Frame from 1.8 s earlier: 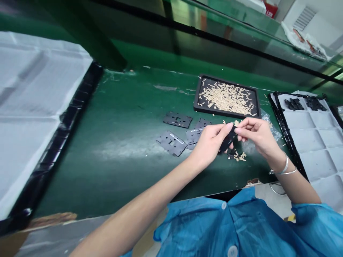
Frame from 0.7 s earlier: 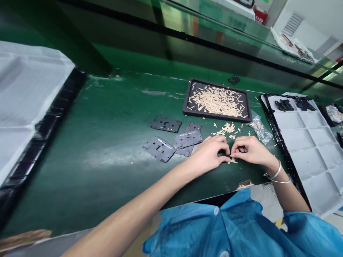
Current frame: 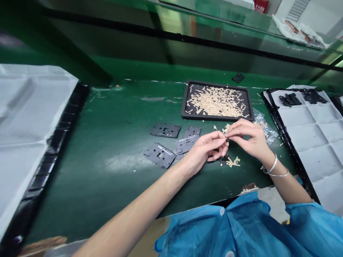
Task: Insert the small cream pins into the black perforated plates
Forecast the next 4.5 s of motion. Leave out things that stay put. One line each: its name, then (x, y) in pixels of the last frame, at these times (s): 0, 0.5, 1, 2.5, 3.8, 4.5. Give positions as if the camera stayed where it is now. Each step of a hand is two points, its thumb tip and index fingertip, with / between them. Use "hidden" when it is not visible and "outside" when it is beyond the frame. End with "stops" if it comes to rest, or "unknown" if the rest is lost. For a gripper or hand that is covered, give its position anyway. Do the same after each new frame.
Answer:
left hand: (231, 140)/(225, 146) (229, 138)/(224, 146) (228, 141)/(226, 151) (226, 135)/(225, 141) (225, 139)/(219, 149) (231, 143)/(222, 140)

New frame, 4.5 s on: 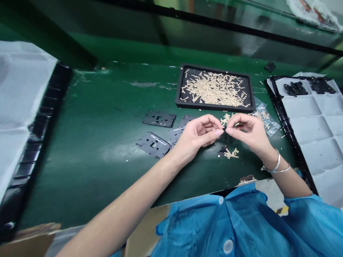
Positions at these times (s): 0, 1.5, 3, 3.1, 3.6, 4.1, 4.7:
black perforated plate: (177, 133) (206, 129) (203, 126) (202, 126) (202, 127) (203, 126) (197, 125)
small black clip: (225, 130) (225, 129) (216, 136) stops
left hand: (228, 133)/(219, 130) (215, 122)/(202, 120) (214, 120)/(194, 126) (214, 120)/(195, 126) (216, 120)/(196, 126) (216, 121)/(195, 126) (210, 118)/(191, 127)
right hand: (223, 131)/(228, 132) (225, 132)/(229, 134) (216, 138)/(222, 139) (215, 138)/(222, 139) (216, 139)/(222, 139) (215, 139)/(221, 138) (219, 137)/(223, 143)

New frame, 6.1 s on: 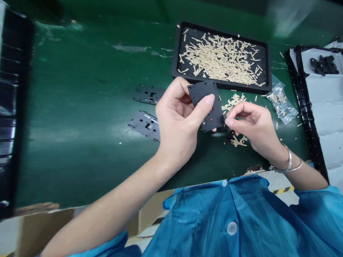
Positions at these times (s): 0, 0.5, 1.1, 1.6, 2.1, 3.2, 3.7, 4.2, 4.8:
black perforated plate: (206, 106) (206, 105) (207, 105) (208, 105) (209, 105) (220, 117) (218, 120) (221, 121) (222, 122)
small black clip: (225, 120) (224, 120) (224, 120) (225, 119) (225, 118) (240, 114) (236, 118) stops
left hand: (218, 99)/(196, 105) (221, 96)/(195, 106) (222, 97)/(196, 105) (225, 99)/(197, 103) (224, 99)/(199, 104) (240, 120)/(222, 117) (233, 120)/(222, 120) (236, 121)/(224, 121) (229, 121)/(232, 130)
right hand: (225, 122)/(229, 125) (223, 122)/(228, 123) (223, 122)/(229, 123) (224, 122)/(229, 123) (220, 120)/(227, 123) (238, 107)/(240, 114) (233, 114)/(238, 117) (233, 110)/(240, 116) (235, 113)/(241, 110)

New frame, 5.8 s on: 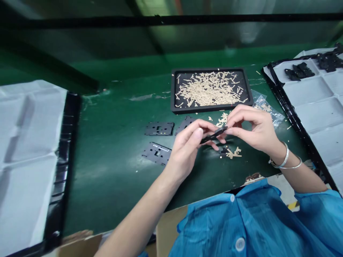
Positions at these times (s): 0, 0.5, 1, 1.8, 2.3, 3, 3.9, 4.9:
black perforated plate: (213, 136) (211, 138) (211, 138) (210, 138) (209, 143) (213, 138) (214, 139) (211, 142)
left hand: (207, 133)/(217, 133) (224, 145)/(218, 134) (224, 142)/(217, 133) (225, 145)/(216, 135) (206, 130)/(216, 115) (213, 131)/(217, 127) (217, 135)/(223, 138) (212, 125)/(214, 139)
right hand: (221, 133)/(227, 135) (226, 130)/(228, 131) (220, 137)/(230, 138) (218, 137)/(227, 137) (219, 129)/(223, 132) (222, 128)/(224, 130) (216, 131)/(220, 136) (215, 136)/(223, 138)

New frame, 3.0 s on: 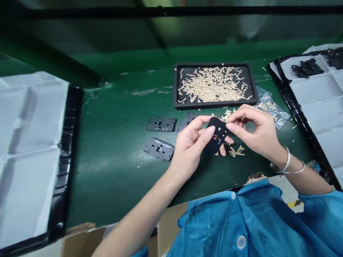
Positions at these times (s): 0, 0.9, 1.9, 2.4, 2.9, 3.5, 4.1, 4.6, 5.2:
black perforated plate: (215, 135) (217, 136) (214, 139) (214, 139) (216, 133) (234, 50) stops
left hand: (217, 128)/(221, 124) (220, 133)/(227, 136) (216, 122)/(217, 136) (220, 126)/(220, 135) (216, 119)/(220, 132) (199, 113)/(200, 105) (234, 153)/(231, 152) (231, 145)/(230, 141) (223, 129)/(221, 137)
right hand: (226, 125)/(228, 128) (220, 128)/(224, 134) (218, 134)/(227, 136) (219, 132)/(227, 135) (216, 127)/(227, 127) (242, 72)/(241, 69) (244, 144)/(243, 147) (240, 135)/(243, 138) (218, 128)/(227, 126)

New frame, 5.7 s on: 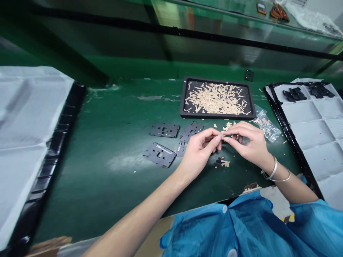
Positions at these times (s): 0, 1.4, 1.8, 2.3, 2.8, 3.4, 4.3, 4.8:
small black clip: (222, 138) (222, 132) (224, 134) (223, 136) (223, 137) (222, 137) (223, 145) (224, 144)
left hand: (224, 136)/(222, 144) (223, 133)/(224, 138) (224, 136)/(224, 143) (223, 138)/(223, 146) (221, 138)/(221, 147) (221, 139)/(217, 150) (223, 144)/(217, 153) (226, 144)/(218, 147)
right hand: (224, 137)/(223, 139) (232, 126)/(229, 125) (226, 135)/(226, 140) (226, 135)/(226, 136) (227, 137)/(225, 139) (226, 137)/(224, 143) (227, 146)/(225, 150) (227, 143)/(229, 147)

